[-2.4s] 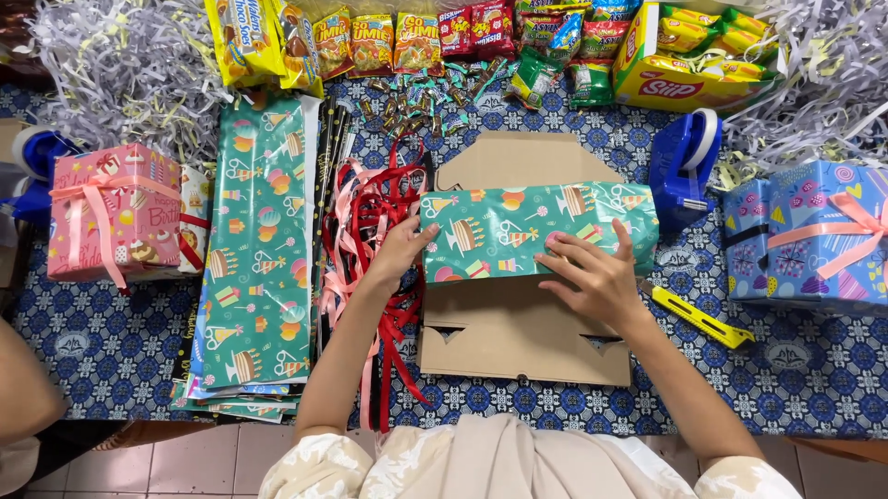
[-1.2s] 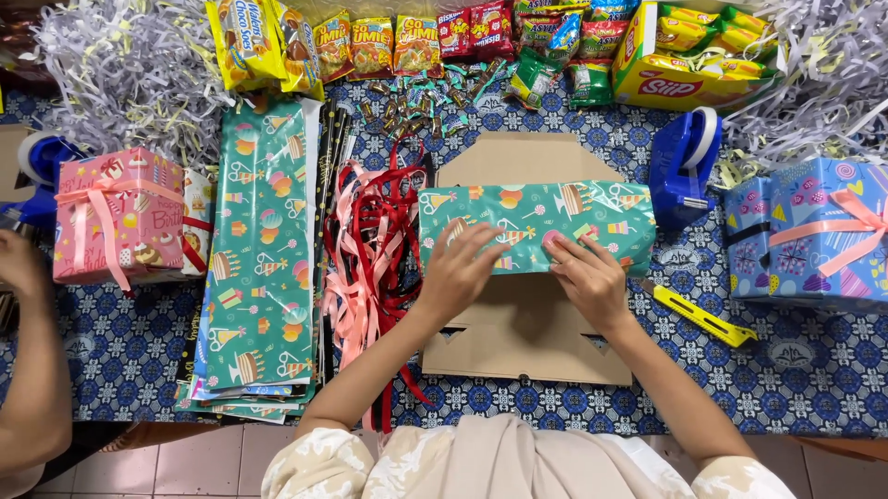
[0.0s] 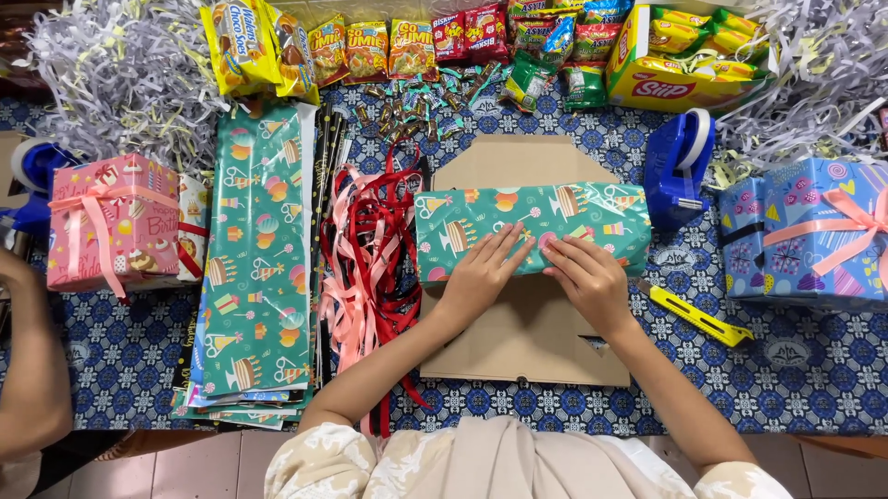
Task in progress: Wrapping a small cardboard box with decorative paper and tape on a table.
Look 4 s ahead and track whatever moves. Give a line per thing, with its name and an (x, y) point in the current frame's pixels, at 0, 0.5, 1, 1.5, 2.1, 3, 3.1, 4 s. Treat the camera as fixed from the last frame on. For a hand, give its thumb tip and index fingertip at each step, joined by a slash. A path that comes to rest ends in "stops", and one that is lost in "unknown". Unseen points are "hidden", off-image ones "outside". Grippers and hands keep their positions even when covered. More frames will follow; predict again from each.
left hand: (512, 259)/(533, 238) (530, 271)/(536, 240) (524, 272)/(535, 240) (524, 272)/(533, 241) (523, 272)/(533, 241) (533, 287)/(533, 241) (547, 285)/(537, 237) (529, 264)/(558, 224)
right hand: (545, 267)/(545, 250) (553, 266)/(549, 249) (573, 271)/(572, 237) (571, 282)/(569, 239) (571, 268)/(570, 240) stops

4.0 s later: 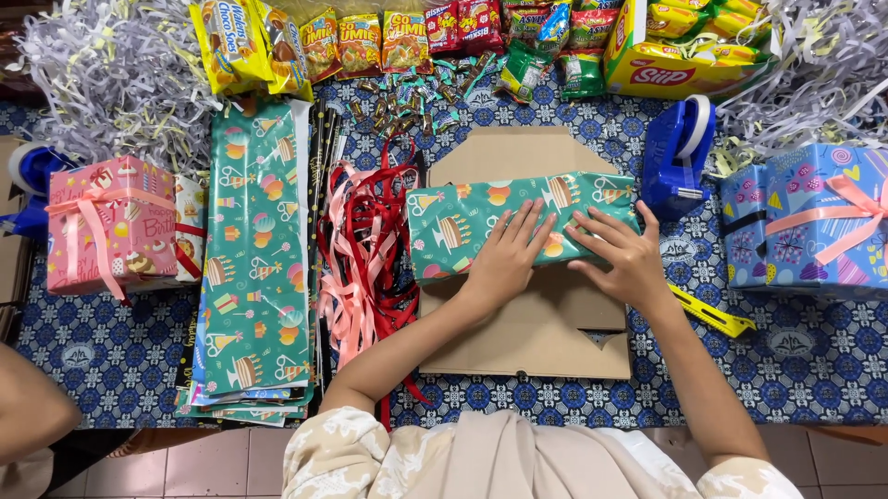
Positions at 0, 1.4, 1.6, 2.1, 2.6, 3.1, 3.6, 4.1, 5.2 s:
piece of clear tape: hidden hidden (696, 181) (691, 180) (692, 186) (665, 232) (619, 265) (587, 264) (587, 259)
left hand: (526, 257)/(553, 216) (553, 263)/(551, 215) stops
right hand: (566, 263)/(566, 232) (714, 189)/(713, 189) (711, 183)/(701, 182) (694, 180)/(692, 190) (695, 195)/(692, 208) (676, 218)/(676, 221) (621, 262)/(632, 264) (568, 262)/(607, 265) (568, 257)/(600, 266)

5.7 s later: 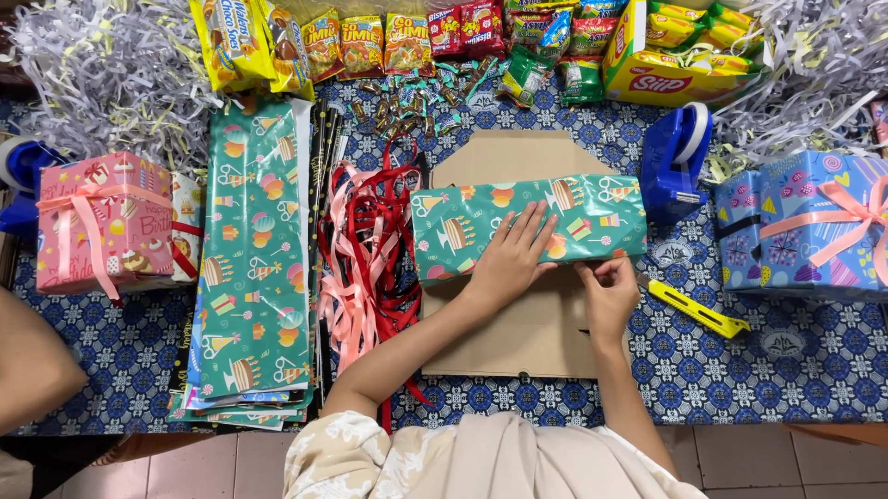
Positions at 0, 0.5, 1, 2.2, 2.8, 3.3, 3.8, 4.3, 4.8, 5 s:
piece of clear tape: hidden hidden hidden hidden hidden (685, 179) (690, 196) (688, 206) stops
right hand: (576, 262)/(598, 274) (530, 292)/(533, 286) (341, 423)/(334, 391) (386, 426)/(368, 435) (636, 192)/(638, 208) (688, 183)/(686, 199) (691, 203)/(688, 216) (689, 211)/(687, 215) stops

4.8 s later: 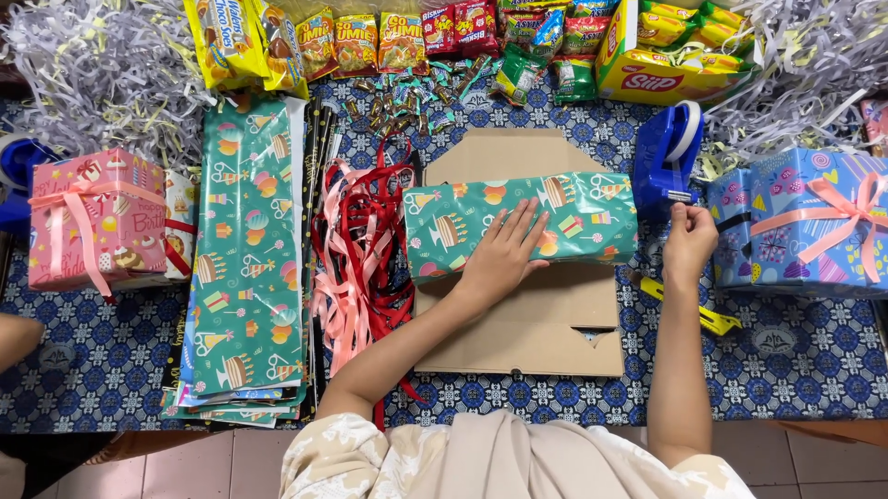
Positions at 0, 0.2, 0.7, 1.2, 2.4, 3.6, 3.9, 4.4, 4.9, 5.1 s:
piece of clear tape: (679, 202) (679, 202) (677, 201) (664, 212) (565, 240) (523, 273) (515, 281) (508, 279) (499, 271) (496, 272)
left hand: (550, 263)/(548, 217) (550, 262)/(548, 216) (549, 263)/(548, 217) (549, 262)/(549, 216) (532, 261)/(549, 205) (516, 271)/(517, 246) (517, 279)/(511, 273) (514, 284)/(506, 282) (501, 264)/(496, 265) (498, 268)/(491, 266)
right hand: (679, 207)/(677, 212) (679, 207)/(677, 214) (679, 205)/(678, 214) (664, 213)/(667, 221) (555, 253)/(582, 229) (541, 284)/(527, 272) (525, 294)/(513, 281) (527, 306)/(512, 284) (525, 316)/(519, 302) (507, 311)/(513, 292)

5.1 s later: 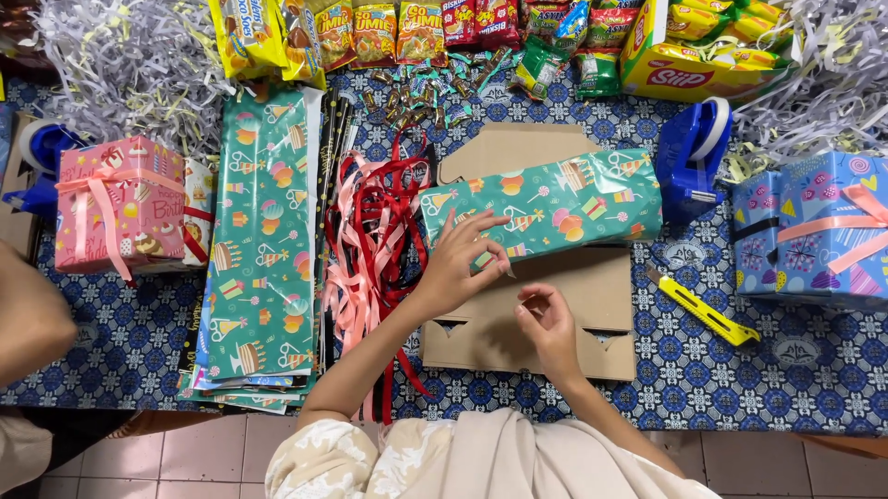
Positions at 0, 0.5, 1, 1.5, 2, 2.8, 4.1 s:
piece of clear tape: (508, 269) (510, 276) (501, 250) (501, 255) (509, 259) (517, 262) (502, 262)
left hand: (510, 266)/(503, 263) (515, 266)/(509, 262) (498, 251)/(496, 249) (508, 270)/(499, 240) (511, 274)/(504, 237) (507, 272)/(513, 256) (505, 257)/(499, 253)
right hand: (518, 308)/(525, 290) (509, 283)/(524, 273) (502, 262)/(508, 241) (508, 255)/(510, 248) (509, 260)/(514, 238) (518, 260)/(522, 258) (502, 268)/(504, 267)

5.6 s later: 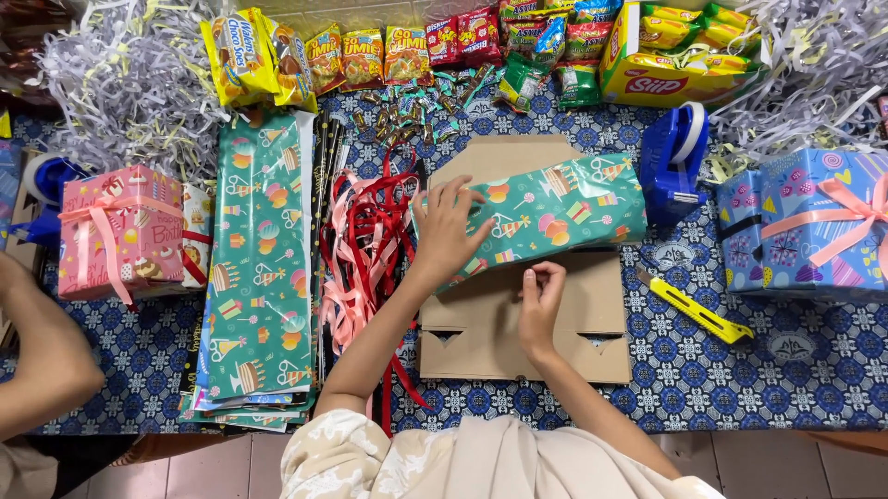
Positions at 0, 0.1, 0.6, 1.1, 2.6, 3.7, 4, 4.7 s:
box wrapped in teal birthday paper: (530, 219) (530, 219) (519, 227) (525, 236) (528, 245) (520, 241) (516, 242) (511, 222)
left hand: (490, 221)/(482, 203) (492, 215)/(488, 187) (478, 244)/(473, 229) (466, 185)/(460, 169) (433, 112)/(465, 139) (489, 202)/(477, 175) (454, 212)/(450, 185) (462, 233)/(465, 216)
right hand: (532, 271)/(535, 268) (537, 272)/(554, 262) (536, 266)/(566, 230) (578, 191)/(583, 173) (548, 204)/(551, 165) (555, 196)/(571, 155) (586, 208)/(597, 182) (581, 233)/(575, 209)

